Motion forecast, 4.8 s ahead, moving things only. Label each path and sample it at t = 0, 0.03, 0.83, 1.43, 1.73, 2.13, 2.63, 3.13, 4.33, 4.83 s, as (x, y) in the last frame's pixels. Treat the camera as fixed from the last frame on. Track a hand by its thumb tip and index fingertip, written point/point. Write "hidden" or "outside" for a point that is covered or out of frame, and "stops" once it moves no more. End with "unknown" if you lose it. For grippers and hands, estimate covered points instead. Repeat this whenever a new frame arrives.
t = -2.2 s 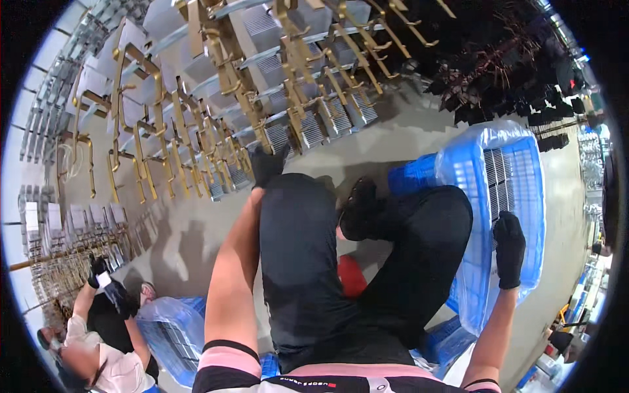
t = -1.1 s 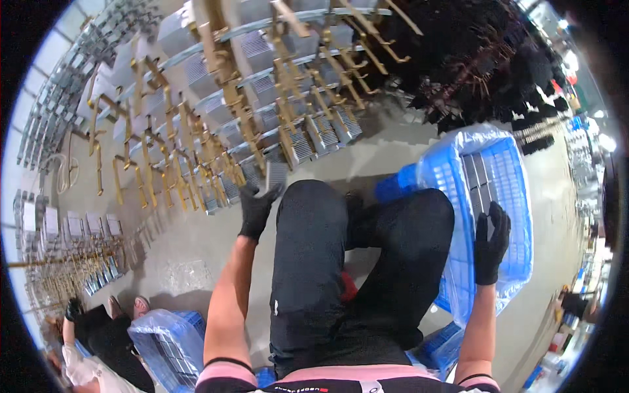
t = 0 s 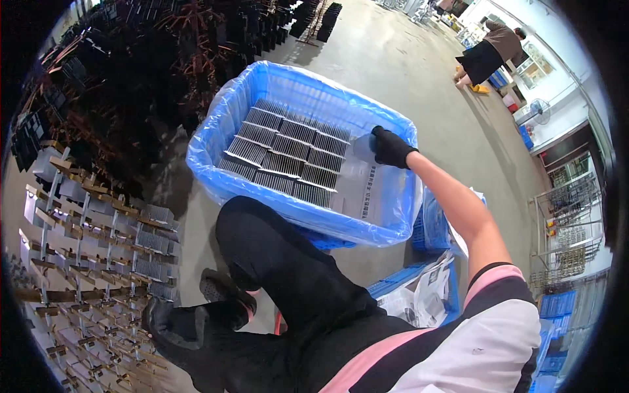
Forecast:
finned aluminum heat sink: (138, 289) (138, 289) (138, 289) (138, 289) (138, 289) (138, 289) (138, 289) (138, 289) (148, 275) (122, 307)
left hand: (199, 309)/(167, 302) (196, 310)/(166, 303) (189, 313)/(166, 307) (195, 310)/(179, 313) (193, 313)/(177, 313) (183, 320)/(170, 315) (182, 355)/(183, 352) (174, 307)/(178, 308) (170, 269)/(165, 273) (173, 307)/(151, 318)
right hand: (374, 151)/(369, 128) (374, 153)/(370, 131) (370, 200)/(361, 191) (376, 212)/(366, 206) (373, 233)/(364, 234) (369, 221)/(359, 218) (304, 199)/(287, 181) (297, 195)/(279, 168) (295, 202)/(280, 174) (248, 290)/(212, 240)

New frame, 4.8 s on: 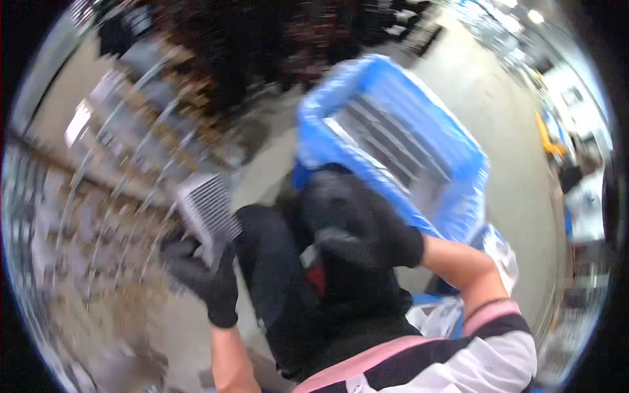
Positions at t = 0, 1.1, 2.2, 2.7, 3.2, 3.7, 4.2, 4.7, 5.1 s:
finned aluminum heat sink: (208, 208) (434, 176) hidden hidden hidden hidden hidden hidden (442, 173)
finned aluminum heat sink: (219, 175) (219, 175) (219, 175) (219, 175) (214, 176) (223, 171) (221, 172) (242, 177) (326, 153)
left hand: (226, 237)/(197, 240) (264, 231)/(242, 212) (226, 211)/(223, 215) (226, 176)/(217, 186) (226, 178)/(203, 187) (227, 174)/(206, 191) (226, 174)/(208, 185) (239, 195)/(227, 191) (337, 185)/(311, 154)
right hand: (326, 244)/(317, 185) (437, 190)/(438, 164) (391, 172)/(387, 156) (384, 172)/(377, 159) (384, 171)/(376, 159) (385, 171)/(376, 158) (383, 171)/(374, 157) (384, 173)/(383, 150) (388, 205)/(392, 149)

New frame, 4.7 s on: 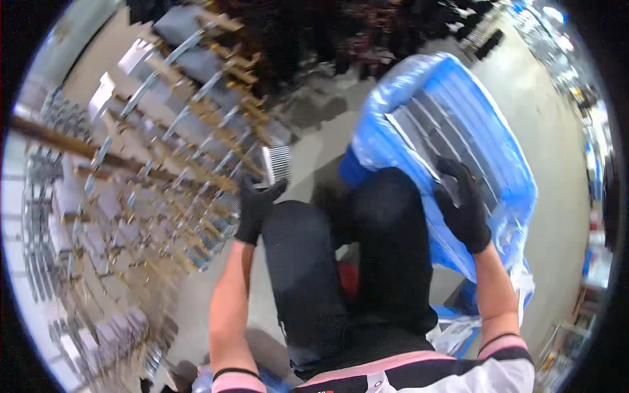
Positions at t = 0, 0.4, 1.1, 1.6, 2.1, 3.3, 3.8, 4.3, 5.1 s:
finned aluminum heat sink: (277, 164) (398, 164) (476, 203) (471, 200) hidden hidden hidden hidden (476, 200)
finned aluminum heat sink: hidden hidden hidden hidden hidden (271, 133) (276, 132) (327, 133) (482, 220)
left hand: (273, 184)/(260, 178) (393, 203)/(371, 167) (349, 202)/(334, 173) (343, 197)/(326, 172) (242, 202)/(233, 194) (280, 139)/(253, 144) (284, 143)/(266, 145) (317, 167)/(292, 151) (314, 211)/(297, 188)
right hand: (436, 188)/(439, 163) (444, 237)/(457, 172) (476, 221)/(480, 197) (470, 221)/(477, 206) (470, 206)/(471, 192) (425, 201)/(417, 176) (422, 202)/(416, 175) (429, 215)/(438, 182) (470, 230)/(474, 199)

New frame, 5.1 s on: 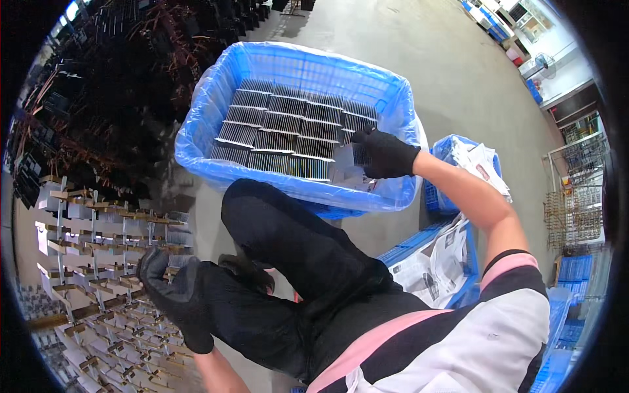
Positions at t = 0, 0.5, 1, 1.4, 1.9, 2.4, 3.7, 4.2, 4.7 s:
finned aluminum heat sink: (362, 153) (356, 159) (348, 153) hidden hidden hidden hidden hidden hidden
finned aluminum heat sink: (192, 341) (192, 341) (192, 341) (192, 341) (192, 341) (192, 341) (197, 341) (205, 333) (190, 360)
left hand: (191, 261)/(165, 256) (172, 278)/(159, 277) (171, 305)/(166, 306) (200, 307)/(204, 304) (214, 338)/(222, 346) (201, 341)/(205, 341) (203, 331)/(208, 338) (215, 332)/(214, 341) (209, 359)/(196, 360)
right hand: (367, 166)/(349, 138) (362, 171)/(346, 144) (362, 170)/(345, 149) (327, 148)/(312, 140) (305, 152)/(293, 137) (308, 142)/(295, 129) (309, 137)/(300, 123) (304, 142)/(294, 126) (270, 252)/(244, 232)

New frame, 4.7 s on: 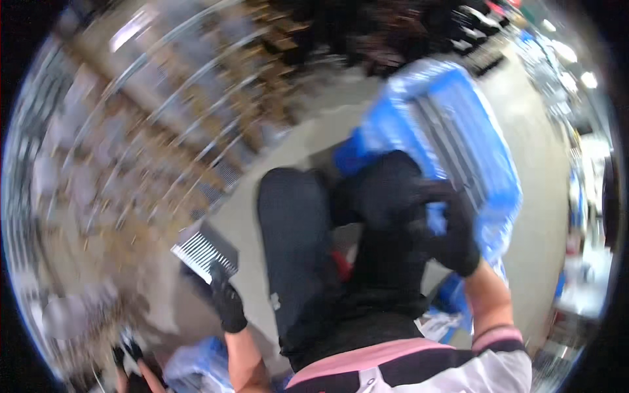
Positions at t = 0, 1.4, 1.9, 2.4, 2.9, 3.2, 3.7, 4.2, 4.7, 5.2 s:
finned aluminum heat sink: (205, 254) (446, 220) (437, 221) (458, 227) stops
newspaper sheet: (434, 331) (434, 331) (434, 331) (434, 331) (434, 331) (434, 331) (401, 340) (390, 340) (565, 306) (580, 217)
left hand: (215, 267)/(193, 256) (332, 187)/(322, 158) (351, 193)/(344, 170) (345, 192)/(344, 173) (396, 111)/(391, 93) (356, 112)/(351, 97) (315, 123)/(311, 108) (329, 120)/(324, 104) (495, 200)/(532, 171) (510, 128)/(524, 129)
right hand: (415, 225)/(416, 195) (443, 233)/(449, 204) (436, 230)/(434, 214) (490, 233)/(507, 216) (485, 241)/(499, 235) (464, 280)/(476, 277) (422, 321)/(433, 327) (423, 345)/(422, 347) (548, 280)/(557, 262) (538, 240)/(549, 213)

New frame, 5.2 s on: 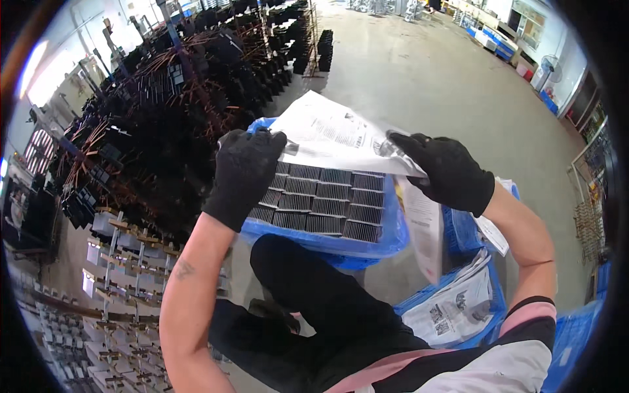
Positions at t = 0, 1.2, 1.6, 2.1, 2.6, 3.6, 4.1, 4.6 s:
newspaper sheet: (354, 147) (318, 166) (315, 177) (320, 168) (317, 169) (315, 185) stops
left hand: (275, 154)/(284, 137) (225, 208)/(230, 199) (229, 214)/(231, 197) (296, 182)/(296, 154) (302, 198)/(305, 172) (295, 183)/(298, 155) (286, 184)/(289, 155) (256, 227)/(275, 194)
right hand: (415, 174)/(392, 146) (373, 228)/(359, 221) (366, 227)/(345, 215) (365, 237)/(347, 220) (329, 208)/(320, 183) (337, 192)/(346, 162) stops

